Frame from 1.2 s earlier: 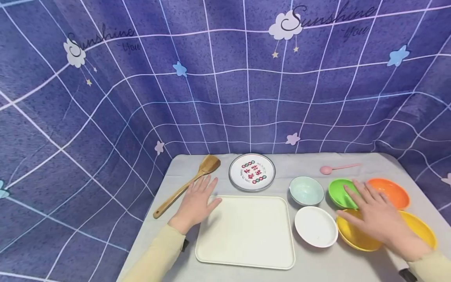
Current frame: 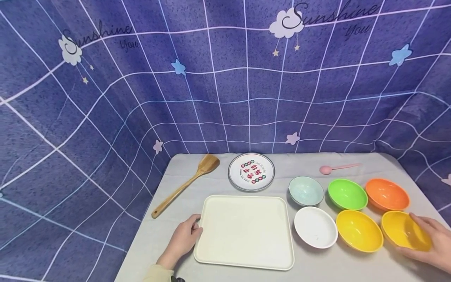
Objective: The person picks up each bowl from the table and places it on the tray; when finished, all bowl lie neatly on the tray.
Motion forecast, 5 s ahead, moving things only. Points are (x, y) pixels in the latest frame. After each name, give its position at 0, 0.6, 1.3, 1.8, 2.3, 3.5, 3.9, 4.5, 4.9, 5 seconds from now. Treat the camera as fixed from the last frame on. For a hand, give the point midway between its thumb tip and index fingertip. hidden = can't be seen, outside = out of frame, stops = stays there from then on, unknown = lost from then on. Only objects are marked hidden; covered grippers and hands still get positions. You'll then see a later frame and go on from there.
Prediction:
yellow plastic bowl: (407, 232) (410, 227) (387, 209) (342, 197) (298, 192) (226, 202) (214, 202) stops
right hand: (400, 228) (404, 224) (381, 209) (336, 197) (293, 191) (220, 202) (208, 202) (212, 202) (252, 188) (262, 185)

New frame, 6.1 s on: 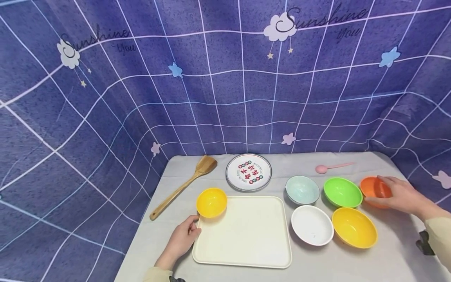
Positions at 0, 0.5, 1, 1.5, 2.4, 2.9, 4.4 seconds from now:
orange plastic bowl: (378, 192) (377, 191) (384, 184) (381, 182) (324, 180) (283, 193) (212, 243)
right hand: (370, 188) (371, 191) (380, 186) (374, 184) (317, 180) (276, 192) (203, 243)

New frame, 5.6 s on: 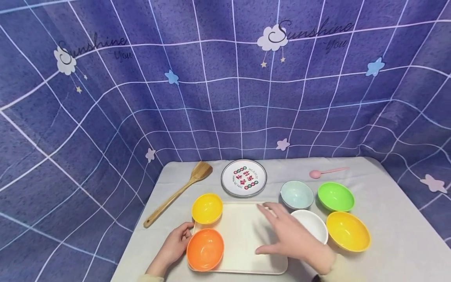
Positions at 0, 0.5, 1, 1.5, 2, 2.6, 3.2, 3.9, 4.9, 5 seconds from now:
yellow plastic bowl: (348, 231) (348, 231) (348, 231) (346, 231) (349, 229) (354, 223) (339, 214) (294, 203) (243, 209) (241, 208)
right hand: (252, 227) (322, 223) (345, 234) (340, 230) (344, 229) (349, 222) (333, 212) (289, 201) (237, 209) (236, 209)

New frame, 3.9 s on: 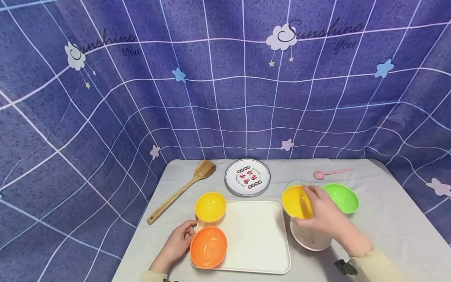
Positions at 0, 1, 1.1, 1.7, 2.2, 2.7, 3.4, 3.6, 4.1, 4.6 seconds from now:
yellow plastic bowl: (299, 203) (247, 208) (244, 207) stops
right hand: (294, 201) (241, 208) (240, 208) (235, 207) (278, 194) (332, 194) (333, 197) (334, 194) (339, 190) (331, 191)

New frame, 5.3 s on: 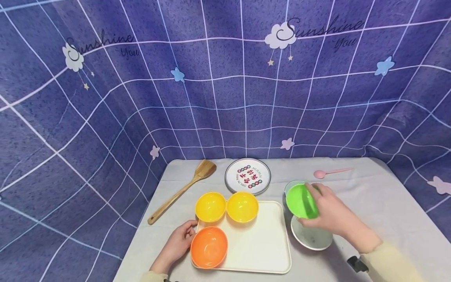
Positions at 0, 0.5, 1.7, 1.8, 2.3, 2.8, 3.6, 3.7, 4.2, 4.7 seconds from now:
green plastic bowl: (304, 201) (275, 226) (243, 249) stops
white bowl: (311, 233) (311, 233) (311, 233) (311, 233) (311, 233) (311, 233) (312, 229) (314, 229) (314, 230) (291, 237)
right hand: (298, 201) (269, 226) (235, 250) (235, 251) (257, 238) (306, 230) (307, 229) (309, 228) (309, 229) (288, 237)

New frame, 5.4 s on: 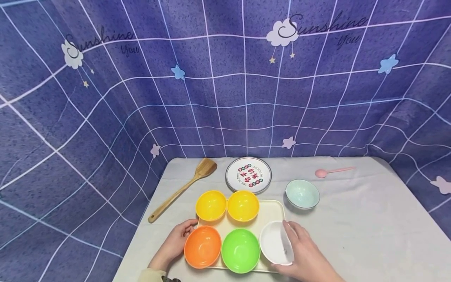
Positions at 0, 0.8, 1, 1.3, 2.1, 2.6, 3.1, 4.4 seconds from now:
pale blue bowl: (302, 194) (302, 194) (302, 194) (302, 194) (299, 193) (299, 193) (288, 196) (271, 203)
right hand: (273, 243) (271, 245) (277, 232) (295, 203) (295, 193) (294, 192) (285, 195) (265, 203)

